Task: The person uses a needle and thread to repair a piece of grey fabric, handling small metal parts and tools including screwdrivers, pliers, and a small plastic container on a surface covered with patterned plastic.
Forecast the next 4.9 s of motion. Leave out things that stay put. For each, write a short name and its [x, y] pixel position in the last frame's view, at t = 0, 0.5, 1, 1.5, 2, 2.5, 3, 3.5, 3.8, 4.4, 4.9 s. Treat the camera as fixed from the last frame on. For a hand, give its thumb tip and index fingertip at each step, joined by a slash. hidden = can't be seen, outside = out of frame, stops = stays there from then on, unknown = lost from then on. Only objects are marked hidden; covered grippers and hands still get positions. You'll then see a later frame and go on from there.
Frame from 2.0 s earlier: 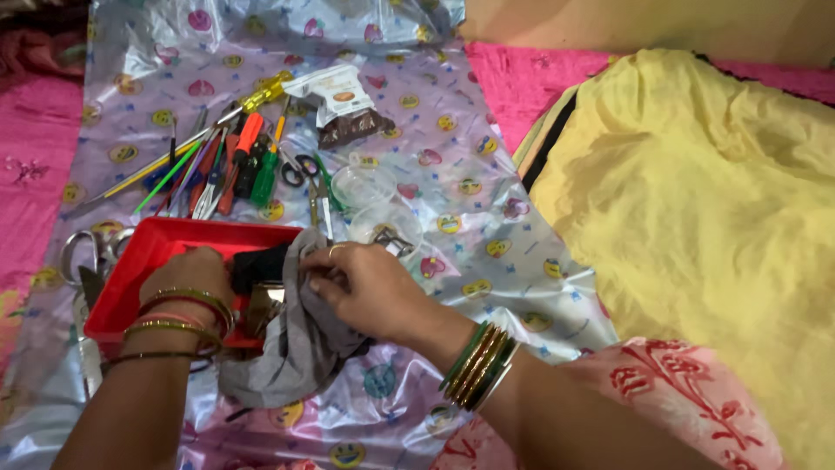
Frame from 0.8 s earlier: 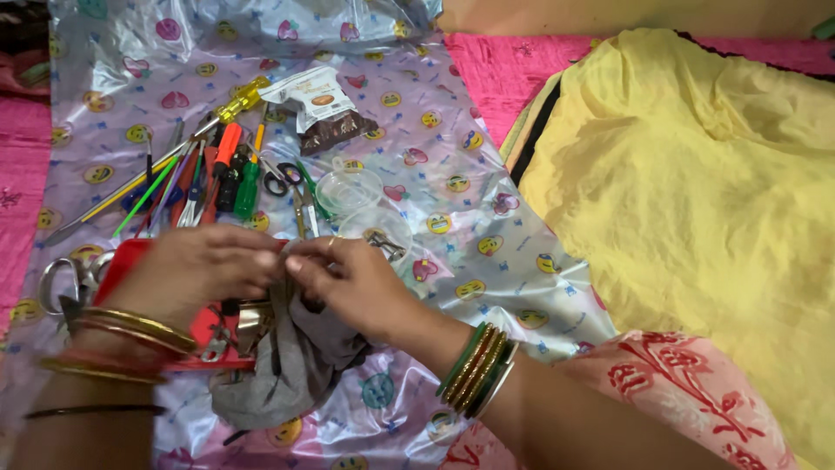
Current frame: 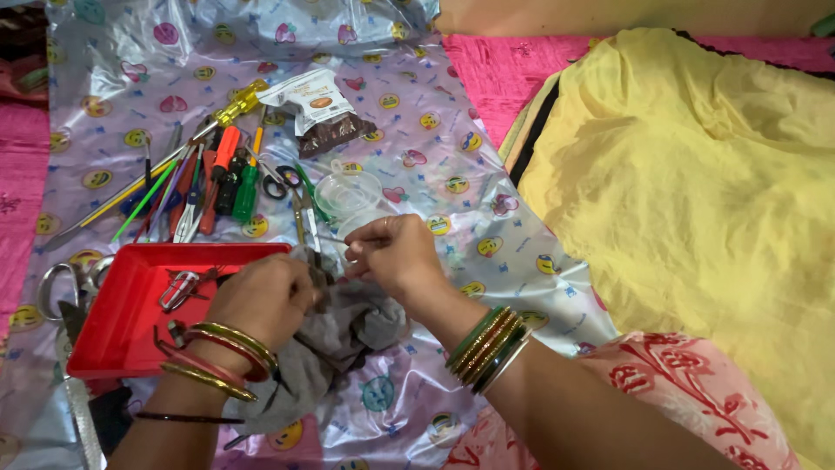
grey cloth: [320, 350] [307, 342] [308, 355] [307, 357] [302, 355] [302, 361] [289, 369] [322, 386] [322, 378] stops
thin metal pin: [333, 240] [338, 248] [362, 231] [385, 214] [358, 245] hidden hidden hidden hidden hidden hidden
left hand: [313, 305]/[300, 302] [322, 250]/[306, 229] [332, 271]/[316, 271] [310, 308]/[295, 309] [305, 295]/[284, 287] [312, 298]/[294, 290] [141, 277]/[136, 275] [173, 299]/[176, 291] [174, 296]/[184, 291] [214, 267]/[219, 253] [193, 302]/[184, 297]
right hand: [355, 245]/[349, 242] [340, 259]/[336, 266] [326, 251]/[324, 258] [412, 188]/[409, 196] [377, 242]/[373, 234] [379, 234]/[368, 229] [280, 332]/[272, 292] [338, 348]/[319, 338] [319, 315]/[295, 294] [293, 284]/[289, 271] [298, 266]/[288, 288]

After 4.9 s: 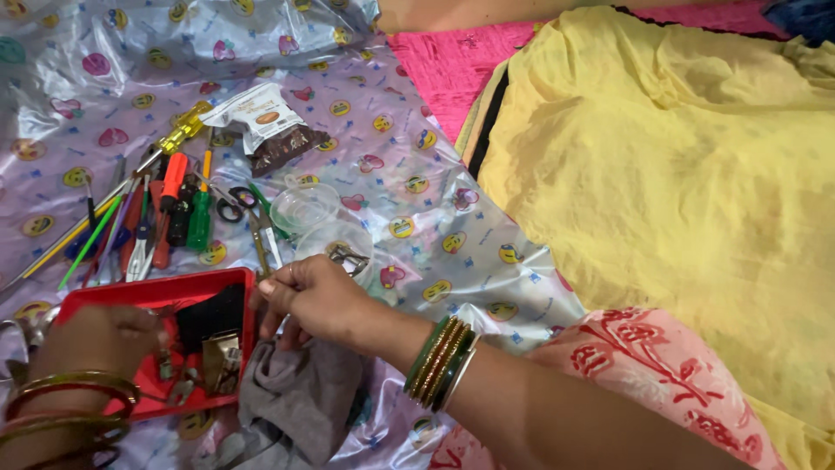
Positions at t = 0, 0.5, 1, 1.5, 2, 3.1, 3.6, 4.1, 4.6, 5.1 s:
grey cloth: [298, 398] [298, 398] [298, 398] [298, 398] [298, 398] [292, 352] [291, 351] [288, 364] [293, 356] [286, 372]
small bunch of thin metal pins: [280, 322] [283, 324] [270, 278] [284, 255] [304, 245] hidden hidden hidden hidden [290, 232]
left hand: [165, 334]/[156, 330] [173, 345]/[165, 346] [237, 252]/[225, 242] [280, 269]/[275, 250] [311, 314]/[283, 297] [229, 262]/[204, 254] [264, 264]/[250, 238] [234, 272]/[239, 262] [262, 262]/[256, 249] [249, 282]/[264, 288]
right hand: [265, 286]/[257, 309] [262, 285]/[264, 314] [274, 277]/[260, 292] [291, 247]/[278, 262] [307, 257]/[294, 268] [292, 309]/[287, 309] [277, 274]/[273, 290] [276, 291]/[274, 286] [274, 272]/[276, 298] [301, 243]/[295, 257]

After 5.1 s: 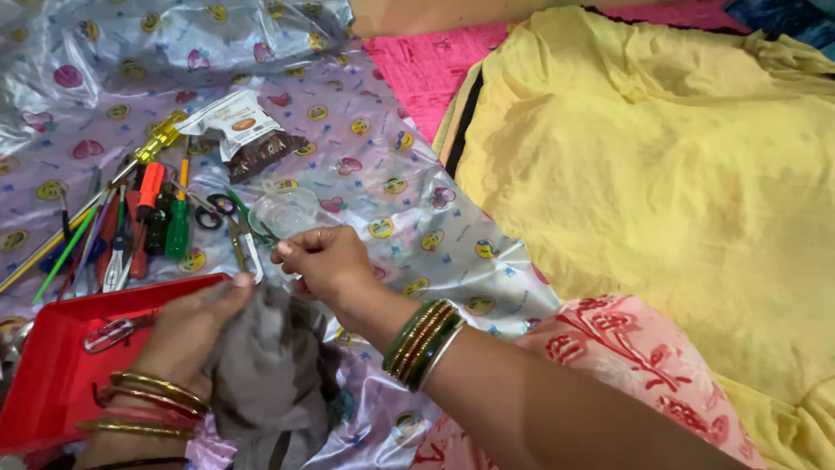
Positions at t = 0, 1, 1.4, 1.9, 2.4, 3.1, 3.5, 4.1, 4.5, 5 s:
grey cloth: [267, 372] [293, 396] [285, 401] [314, 372] stops
black felt pad: hidden [189, 326] [189, 326] [193, 323] [196, 320] [185, 278] [216, 292] [234, 291] [259, 275] [314, 232]
small bunch of thin metal pins: [270, 234] [321, 246] [308, 268] hidden hidden hidden hidden hidden hidden hidden
left hand: [230, 285]/[246, 291] [299, 311]/[274, 313] [299, 310]/[281, 314] [237, 296]/[230, 276] [189, 340]/[165, 303] [162, 297]/[156, 264] [218, 285]/[214, 271] [226, 280]/[223, 269] [255, 269]/[246, 260] [316, 234]/[301, 211]
right hand: [281, 244]/[276, 259] [319, 257]/[327, 254] [308, 249]/[323, 250] [227, 301]/[242, 288] [269, 368]/[247, 356] [212, 314]/[244, 245] [254, 272]/[262, 251] [294, 322]/[307, 261] [320, 323]/[328, 281] [327, 330]/[321, 284]

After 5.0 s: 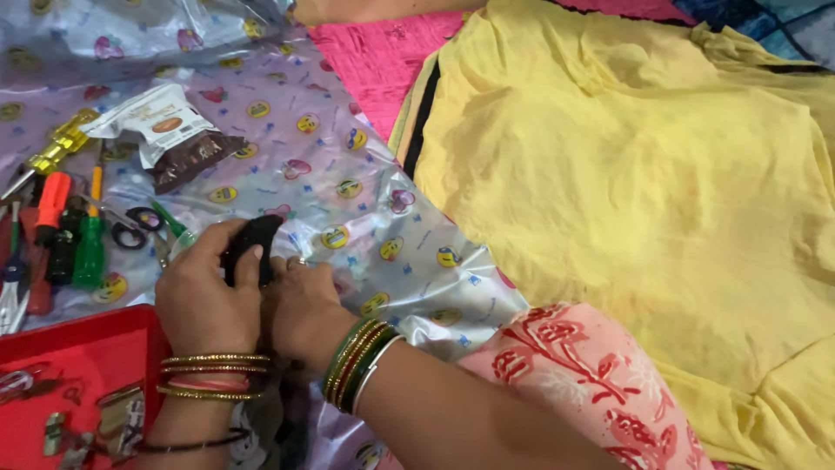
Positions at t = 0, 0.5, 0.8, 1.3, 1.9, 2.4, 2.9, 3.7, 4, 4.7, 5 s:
black felt pad: [253, 247] [259, 262] [254, 270] [260, 275] [257, 271] [255, 267] [256, 262] [245, 282] [260, 270] stops
small clear plastic container with lid: hidden hidden hidden [272, 297] [267, 301] [268, 303] [265, 301] [264, 287] stops
needle with dark thread: hidden hidden hidden hidden hidden hidden hidden hidden [55, 364] [106, 335] [135, 322]
left hand: [256, 249]/[236, 224] [252, 267]/[250, 240] [241, 283]/[254, 262] [243, 278]/[248, 263] [245, 292]/[222, 287] [255, 284]/[219, 282] [243, 272]/[217, 278] [196, 277]/[183, 278] [30, 382]/[15, 368] [71, 359]/[55, 342] [130, 353]/[130, 335]
right hand: [279, 352]/[270, 300] [282, 339]/[282, 317] [288, 309]/[288, 297] [271, 272]/[274, 263] [273, 272]/[262, 240] [270, 277]/[281, 246] [252, 268]/[289, 249] [245, 251]/[260, 237] [150, 345]/[140, 331] [139, 353]/[141, 330] [135, 320]/[141, 302]

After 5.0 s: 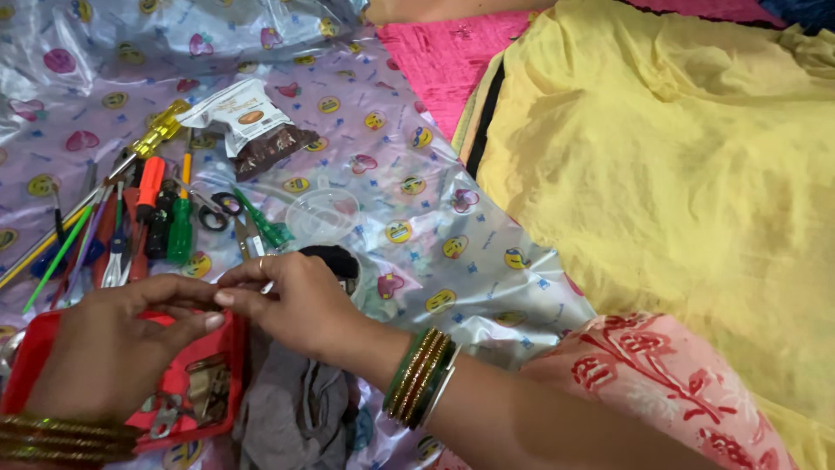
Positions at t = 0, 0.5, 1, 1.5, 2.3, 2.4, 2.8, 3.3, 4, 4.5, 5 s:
needle with dark thread: [217, 300] [213, 312] [202, 304] [200, 294] [214, 291] [216, 284] [223, 276] [222, 266] [225, 303] [232, 287] [237, 254]
left hand: [209, 328]/[209, 312] [197, 328]/[187, 316] [187, 318]/[187, 305] [181, 308]/[182, 294] [182, 294]/[195, 283] [189, 291]/[199, 280] [206, 285]/[143, 261] [239, 290]/[238, 294] [200, 284]/[197, 271] [203, 302]/[211, 270] [224, 271]/[211, 245]
right hand: [221, 298]/[224, 282] [234, 289]/[214, 285] [233, 292]/[207, 274] [220, 285]/[204, 286] [230, 284]/[223, 295] [226, 264]/[219, 293] [235, 273]/[231, 280] [240, 264]/[236, 267] [263, 294]/[260, 287] [247, 294]/[244, 298] [247, 246]/[235, 269]

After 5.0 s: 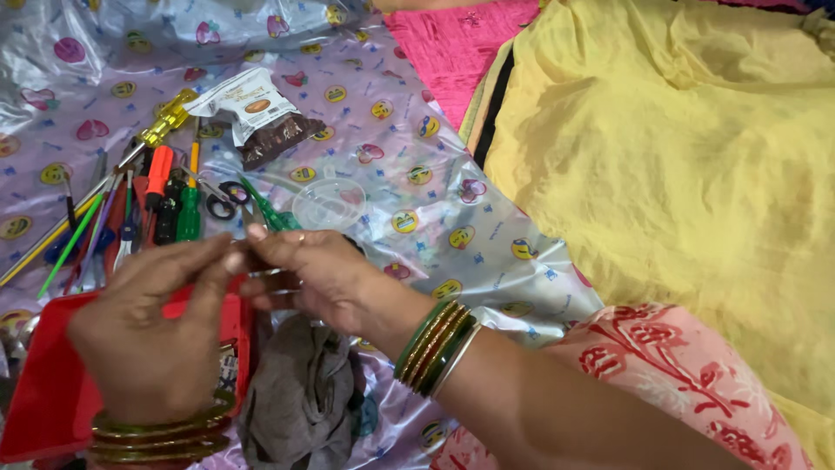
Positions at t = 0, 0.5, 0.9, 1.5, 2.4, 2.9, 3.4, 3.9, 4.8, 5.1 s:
needle with dark thread: [241, 245] [237, 287] [227, 290] [216, 286] [238, 261] [264, 279] [244, 283] [224, 315] [243, 266] [253, 269]
left hand: [228, 261]/[215, 235] [214, 248]/[205, 239] [190, 256]/[200, 262] [184, 266]/[181, 248] [248, 300]/[254, 307] [261, 304]/[246, 285] [222, 296]/[225, 272] [211, 282]/[209, 272] [210, 284]/[211, 290] [234, 273]/[233, 267]
right hand: [252, 237]/[240, 261] [256, 236]/[245, 263] [245, 251]/[248, 274] [236, 284]/[243, 301] [265, 241]/[255, 237] [272, 257]/[275, 257] [278, 280]/[257, 276] [272, 293]/[260, 285] [260, 266]/[247, 255] [271, 240]/[269, 261]

